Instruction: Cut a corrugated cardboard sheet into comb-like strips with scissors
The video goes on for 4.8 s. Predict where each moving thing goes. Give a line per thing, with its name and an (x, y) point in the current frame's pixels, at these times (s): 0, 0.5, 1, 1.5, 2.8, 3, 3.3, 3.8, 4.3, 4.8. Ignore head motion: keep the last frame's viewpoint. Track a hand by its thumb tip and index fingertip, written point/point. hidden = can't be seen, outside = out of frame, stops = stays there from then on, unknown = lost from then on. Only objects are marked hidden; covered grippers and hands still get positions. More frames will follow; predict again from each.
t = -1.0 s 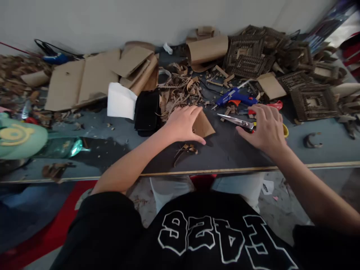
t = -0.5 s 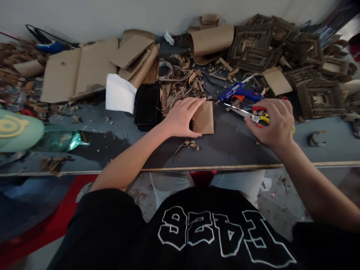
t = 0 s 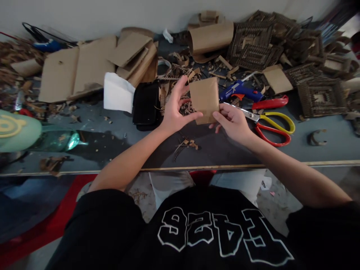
small square cardboard piece: (205, 100) (206, 94) (213, 111) (199, 105) (187, 97) (184, 98) (186, 99) (189, 98) (189, 99) (194, 101)
scissors with red and yellow handles: (256, 118) (256, 118) (256, 118) (256, 118) (238, 133) (222, 132) (218, 131) (223, 131) (223, 129) (227, 132)
left hand: (200, 119)/(185, 75) (196, 103)/(194, 103) (202, 116)/(200, 109) (201, 115)/(199, 112) (190, 96)/(189, 99) (189, 96)/(188, 99) (192, 98)/(191, 103) (194, 104)/(194, 102) (194, 104)/(194, 103) (190, 97)/(190, 100)
right hand: (211, 113)/(211, 115) (209, 110)/(209, 108) (230, 104)/(216, 103) (213, 109)/(215, 116) (243, 150)/(235, 148) (224, 144)/(233, 147) (221, 142)/(228, 146) (226, 146)/(232, 146) (219, 141)/(235, 148) (227, 144)/(242, 154)

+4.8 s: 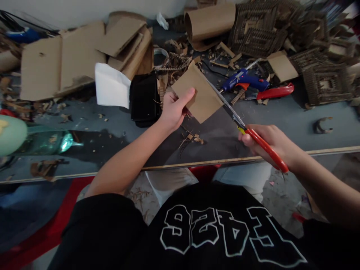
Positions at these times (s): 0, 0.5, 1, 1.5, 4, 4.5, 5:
small square cardboard piece: (197, 92) (202, 98) (202, 100) (205, 104) (199, 104) (200, 112) (201, 114)
left hand: (194, 87)/(192, 92) (200, 93)/(193, 96) (200, 94)/(196, 97) (205, 99)/(201, 103) (201, 110)/(201, 96) (203, 121)/(204, 109) (202, 127)/(202, 107)
right hand: (237, 136)/(251, 146) (234, 133)/(250, 140) (231, 132)/(257, 142) (235, 133)/(249, 144) unknown

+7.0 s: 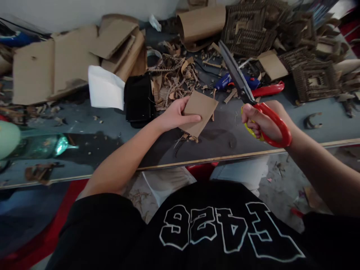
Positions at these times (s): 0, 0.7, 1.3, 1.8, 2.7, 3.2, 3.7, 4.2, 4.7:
small square cardboard piece: (198, 114) (203, 100) (191, 97) (185, 95) (186, 98) (183, 95) (185, 98) (193, 104) hidden
scissors with red and yellow handles: (247, 98) (226, 90) (219, 98) (225, 119) (219, 114) (219, 116) (217, 120) (218, 114) (220, 116)
left hand: (202, 120)/(203, 104) (194, 104)/(199, 105) (196, 101)/(196, 95) (187, 90)/(188, 89) (188, 89)/(188, 91) (186, 88)/(184, 90) (189, 92)/(187, 93) (196, 97)/(196, 99) unknown
right hand: (239, 104)/(247, 122) (208, 109)/(226, 116) (211, 108)/(226, 119) (227, 134)/(235, 140) (217, 119)/(228, 136) (225, 134)/(229, 140) (211, 132)/(233, 143) (206, 124)/(229, 138) (228, 124)/(227, 140)

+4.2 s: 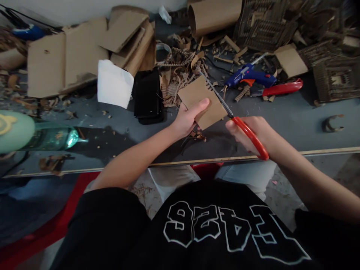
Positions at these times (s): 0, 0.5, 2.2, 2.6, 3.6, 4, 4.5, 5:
small square cardboard piece: (202, 102) hidden (204, 106) (206, 103) (216, 86) (213, 86) (206, 99) (211, 99)
scissors with red and yellow handles: (229, 113) (232, 115) (255, 110) stops
right hand: (216, 123)/(239, 139) (244, 125)/(237, 141) (260, 117)/(267, 107) (210, 112)/(210, 104) (229, 91)/(220, 103) (226, 92)/(218, 105) (219, 102)/(217, 116) (225, 97)/(226, 117)

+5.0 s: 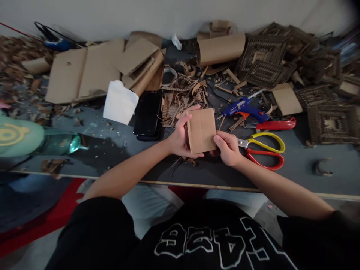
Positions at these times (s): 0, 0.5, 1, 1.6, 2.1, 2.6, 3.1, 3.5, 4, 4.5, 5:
small square cardboard piece: (202, 130) (205, 128) (205, 125) (202, 121) (199, 136) (204, 127) (205, 124) (212, 118) (225, 136) (203, 130) (234, 105)
small bunch of cardboard scraps: (187, 161) (187, 161) (187, 161) (187, 161) (187, 161) (187, 161) (187, 161) (187, 161) (187, 158) (180, 121) hidden
left hand: (199, 164)/(190, 117) (199, 159)/(194, 112) (200, 154)/(194, 103) (195, 126)/(191, 99) (195, 122)/(198, 118) (193, 125)/(205, 119) (195, 123)/(197, 128) (197, 156)/(188, 139) (190, 160)/(180, 145) (187, 121)/(188, 114) (192, 128)/(197, 124)
right hand: (213, 134)/(215, 147) (216, 138)/(218, 148) (218, 134)/(219, 144) (210, 129)/(215, 134) (215, 126)/(218, 111) (200, 148)/(222, 103) (200, 145)/(230, 98) (204, 142)/(233, 97) (223, 160)/(241, 115) (202, 151)/(208, 117) (216, 132)/(271, 93)

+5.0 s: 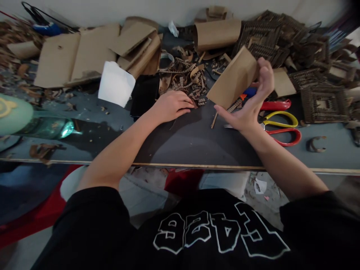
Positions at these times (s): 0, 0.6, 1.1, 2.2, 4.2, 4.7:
small square cardboard piece: (233, 79) (201, 122) (200, 123) (201, 117) (197, 113) (195, 115)
left hand: (190, 112)/(195, 108) (186, 98)/(190, 93) (192, 141)/(203, 105) (206, 119)/(202, 110) (201, 110)/(201, 109) (201, 112)/(200, 108)
right hand: (215, 111)/(269, 60) (201, 143)/(202, 97) (202, 140)/(200, 101) (239, 111)/(237, 110) unknown

